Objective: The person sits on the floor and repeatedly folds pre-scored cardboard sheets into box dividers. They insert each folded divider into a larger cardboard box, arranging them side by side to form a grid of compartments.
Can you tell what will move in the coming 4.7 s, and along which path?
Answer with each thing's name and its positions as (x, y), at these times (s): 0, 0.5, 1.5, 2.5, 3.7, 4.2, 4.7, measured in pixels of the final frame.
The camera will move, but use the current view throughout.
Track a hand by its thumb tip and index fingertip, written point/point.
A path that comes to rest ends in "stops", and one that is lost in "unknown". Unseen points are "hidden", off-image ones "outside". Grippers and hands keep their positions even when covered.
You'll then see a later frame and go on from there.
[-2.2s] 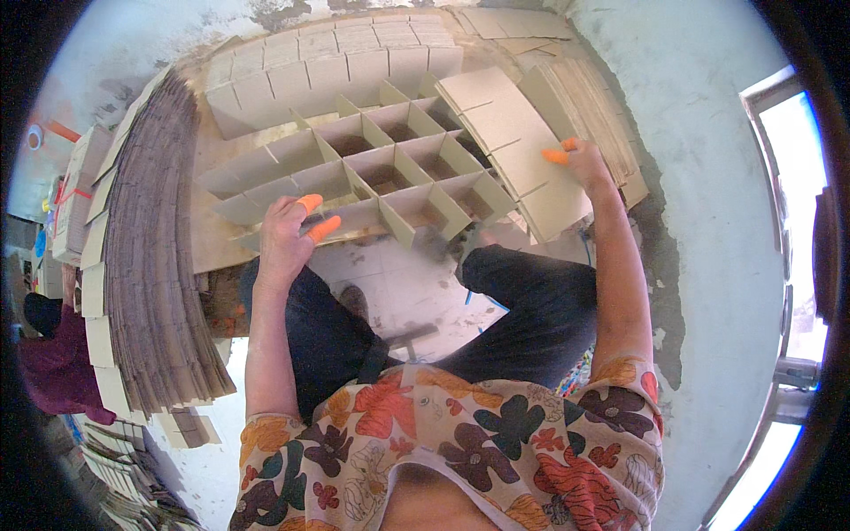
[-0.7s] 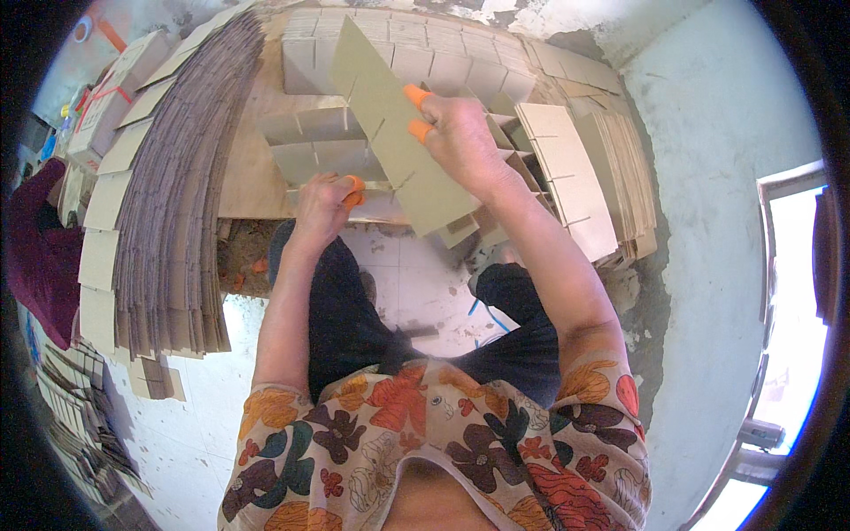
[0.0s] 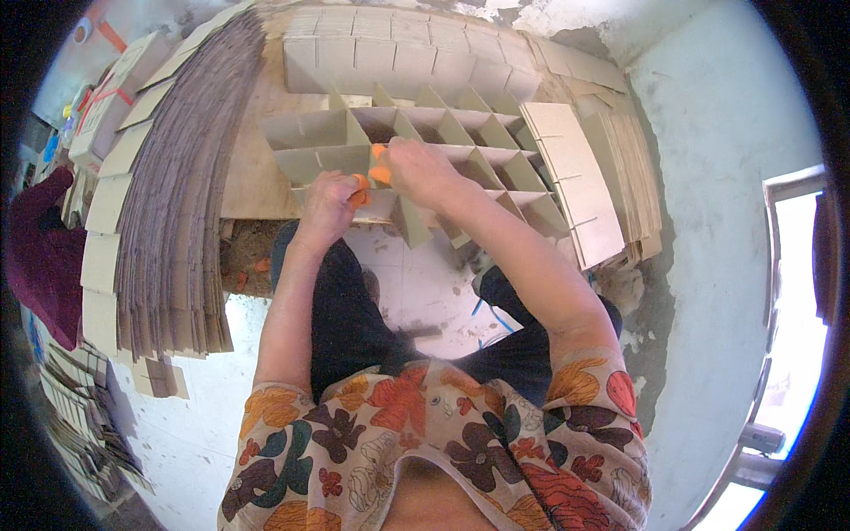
assembled cardboard divider grid: (418, 166) (428, 161) (373, 169) (398, 160) (404, 159) (412, 159) (416, 165)
short slotted cardboard strip: (379, 173) (422, 156) hidden hidden hidden hidden hidden
short slotted cardboard strip: (574, 181) (570, 179) (418, 135) (320, 159) (315, 182) (352, 158) hidden
left hand: (363, 199)/(362, 188) (372, 218)/(382, 156) (317, 199)/(312, 186) (319, 193)/(315, 189) (321, 193)/(320, 181) (353, 192)/(361, 119) (368, 159)/(371, 141)
right hand: (385, 166)/(391, 159) (588, 178)/(610, 169) (451, 125)/(458, 69) (328, 138)/(328, 119) (337, 191)/(339, 178) (415, 127)/(449, 111) (567, 158)/(584, 136)

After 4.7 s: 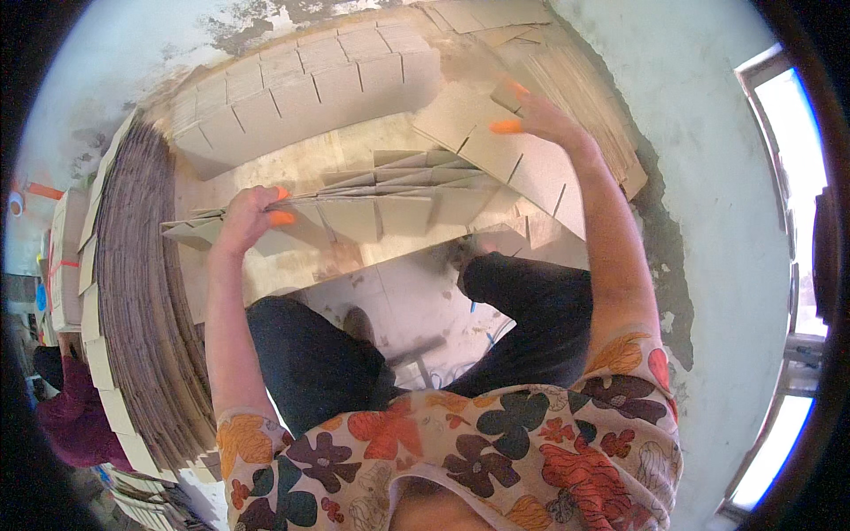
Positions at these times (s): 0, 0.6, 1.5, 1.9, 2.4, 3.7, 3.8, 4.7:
assembled cardboard divider grid: (339, 206) (157, 228) (101, 341) hidden hidden hidden hidden hidden
short slotted cardboard strip: (511, 153) (622, 111) (576, 107) (374, 209) (446, 85) (455, 51) (454, 56) (431, 56)
long slotted cardboard strip: hidden hidden hidden hidden hidden (302, 114) (303, 116) (317, 166)
left hand: (288, 223)/(285, 203) (136, 269)/(128, 251) (103, 345)/(97, 346) (297, 222)/(299, 212) (345, 114)/(326, 108) (360, 89)/(362, 85) (365, 97)/(367, 91) (404, 122)/(407, 124)
right hand: (495, 130)/(509, 95) (650, 98)/(651, 101) (603, 89)/(611, 74) (404, 185)/(411, 131) (476, 148)/(495, 95) (478, 93)/(501, 47) (476, 95)/(499, 51) (470, 119)/(471, 63)

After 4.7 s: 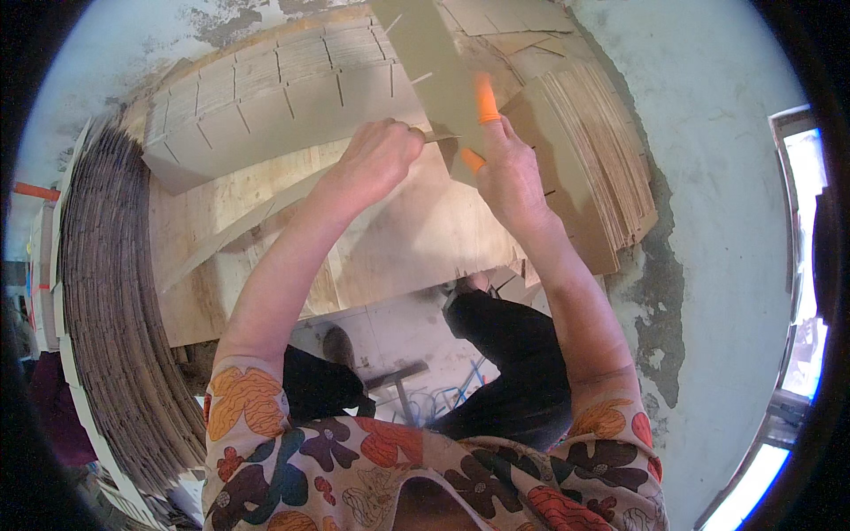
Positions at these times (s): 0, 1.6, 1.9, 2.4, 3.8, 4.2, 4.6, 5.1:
short slotted cardboard strip: (436, 73) (432, 80) (430, 79) (442, 96) (429, 96) (439, 109) (446, 144) (451, 193)
long slotted cardboard strip: (292, 196) (374, 211) (372, 216) (375, 221) (378, 227) (380, 240) (381, 281) (369, 324)
long slotted cardboard strip: hidden (276, 134) (272, 148) (349, 174) (349, 174) (349, 174) (335, 222) (321, 235)
long slotted cardboard strip: hidden hidden hidden hidden (260, 132) (260, 131) (261, 196) (268, 246)
left hand: (397, 149)/(400, 150) (350, 93)/(351, 83) (365, 99)/(365, 94) (401, 118)/(379, 105) (352, 80)/(346, 75) (361, 80)/(357, 72) (364, 128)/(353, 124) (329, 158)/(313, 130)
right hand: (476, 153)/(485, 86) (479, 177)/(483, 106) (471, 180)/(477, 115) (480, 189)/(479, 126) (478, 201)/(477, 138) (490, 202)/(477, 138) (517, 221)/(492, 167) (571, 209)/(583, 179)

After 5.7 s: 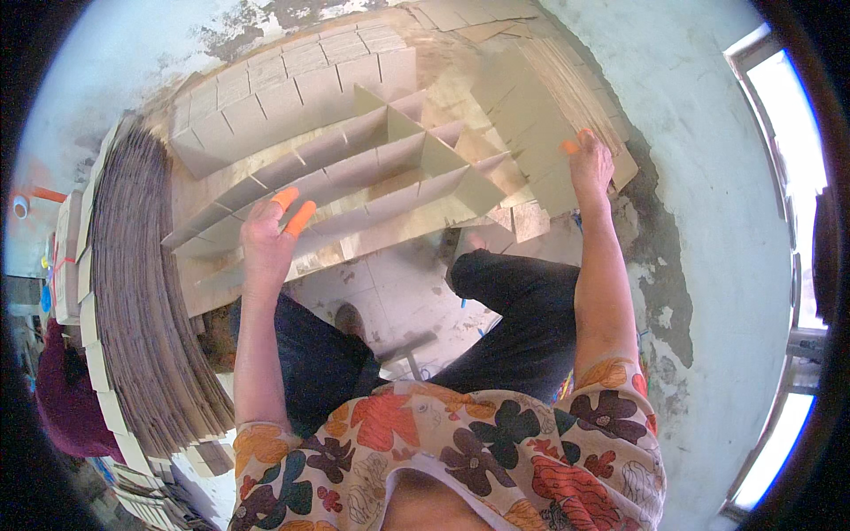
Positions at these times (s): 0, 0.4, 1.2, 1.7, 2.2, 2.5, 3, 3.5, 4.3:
long slotted cardboard strip: (352, 223) (346, 234) (328, 235) (328, 235) (328, 235) (328, 235) (328, 235) (328, 235) (346, 229)
long slotted cardboard strip: (325, 183) (325, 183) (294, 198) (317, 200) stops
long slotted cardboard strip: (290, 166) (290, 166) (290, 166) (290, 166) (261, 184) (262, 189) (264, 184) (269, 182) (287, 168)
short slotted cardboard strip: (529, 130) (536, 100) (399, 123) (395, 129) (396, 131) (392, 144) (382, 154) (384, 156) (389, 160)
left hand: (307, 209)/(294, 192) (362, 218)/(350, 200) (363, 192)/(352, 185) (339, 177)/(332, 170) (342, 166)/(328, 160) (321, 148)/(313, 140) (315, 145)/(311, 139) (315, 144)/(314, 138) (384, 214)/(377, 203)
right hand: (569, 144)/(580, 140) (570, 105)/(578, 93) (449, 136)/(439, 107) (443, 136)/(442, 118) (442, 138)/(454, 130) (438, 147)/(449, 143) (424, 159)/(430, 151) (437, 177)/(438, 173) (442, 202)/(430, 184)

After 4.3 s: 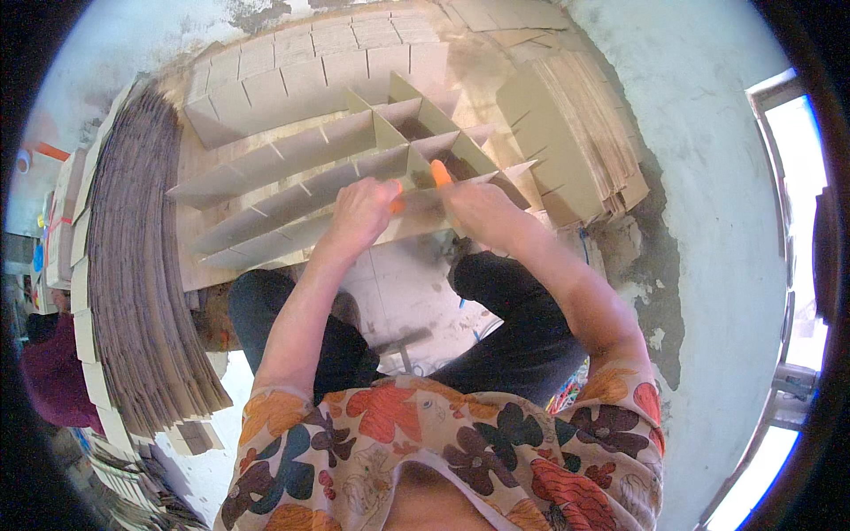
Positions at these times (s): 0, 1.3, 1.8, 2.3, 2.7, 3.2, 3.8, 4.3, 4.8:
long slotted cardboard strip: (365, 219) (351, 236) (348, 236) (351, 227) (350, 226) (360, 219) (367, 217) (348, 225) (323, 233)
short slotted cardboard strip: (545, 146) (409, 130) (377, 136) (368, 138) (366, 161) (364, 172) (364, 172) (364, 172) hidden
short slotted cardboard strip: hidden hidden hidden hidden hidden (542, 134) (542, 134) (567, 97) (450, 128)
short slotted cardboard strip: hidden hidden hidden hidden hidden hidden hidden (530, 139) (395, 272)
small bunch of slotted cardboard strips: hidden hidden hidden hidden hidden hidden hidden (531, 143) (378, 162)
left hand: (398, 207)/(392, 195) (357, 225)/(349, 217) (359, 220)/(351, 213) (360, 215)/(352, 212) (363, 218)/(355, 212) (361, 216)/(355, 206) (357, 215)/(351, 207) (352, 222)/(342, 198) (297, 239)/(279, 218)
right hand: (459, 201)/(449, 182) (464, 142)/(456, 89) (419, 138)/(418, 123) (412, 148)/(401, 129) (396, 171)/(387, 158) (509, 132)/(523, 110) (560, 164)/(573, 144) (596, 128)/(613, 110) (504, 128)/(494, 128)

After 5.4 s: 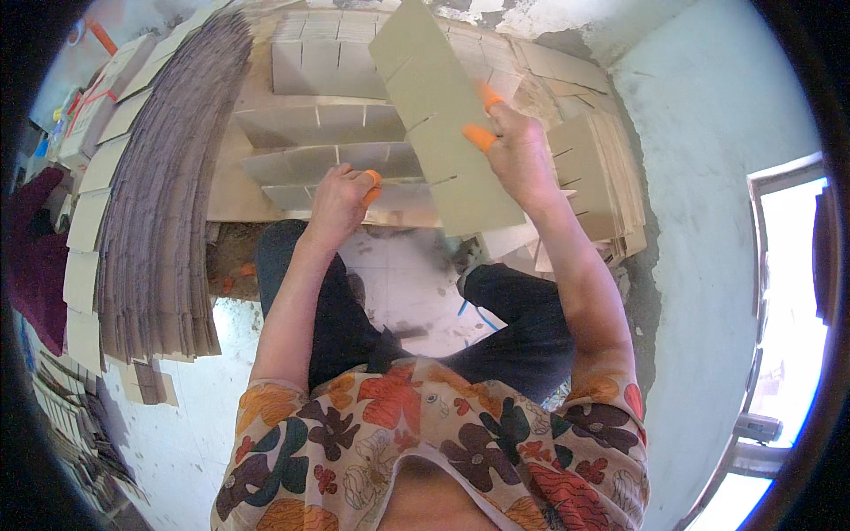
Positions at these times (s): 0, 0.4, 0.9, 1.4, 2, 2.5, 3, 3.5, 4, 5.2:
long slotted cardboard strip: (392, 203) (393, 203) (392, 201) (391, 198) (393, 202) (393, 206) (395, 205) (389, 208) (364, 204) (385, 203)
short slotted cardboard strip: (441, 122) (422, 130) (412, 132) (399, 141) (401, 150) (397, 160) stops
short slotted cardboard strip: (505, 236) (505, 236) (505, 236) (505, 236) (505, 236) (505, 236) (484, 165) (536, 116) (359, 131) (343, 158)
left hand: (377, 193)/(373, 182) (375, 193)/(372, 185) (377, 193)/(372, 185) (378, 189)/(374, 183) (377, 190)/(374, 184) (377, 193)/(376, 185) (380, 199)/(373, 184) (363, 198)/(354, 175) (330, 201)/(328, 190) (332, 195)/(329, 185)
right hand: (472, 131)/(481, 94) (444, 129)/(448, 105) (438, 122)/(429, 90) (414, 144)/(412, 125) (436, 170)/(432, 164) (420, 195)/(422, 185) (507, 171)/(523, 162) (555, 127)/(566, 122) (388, 128)/(390, 94) (469, 149)/(493, 123)

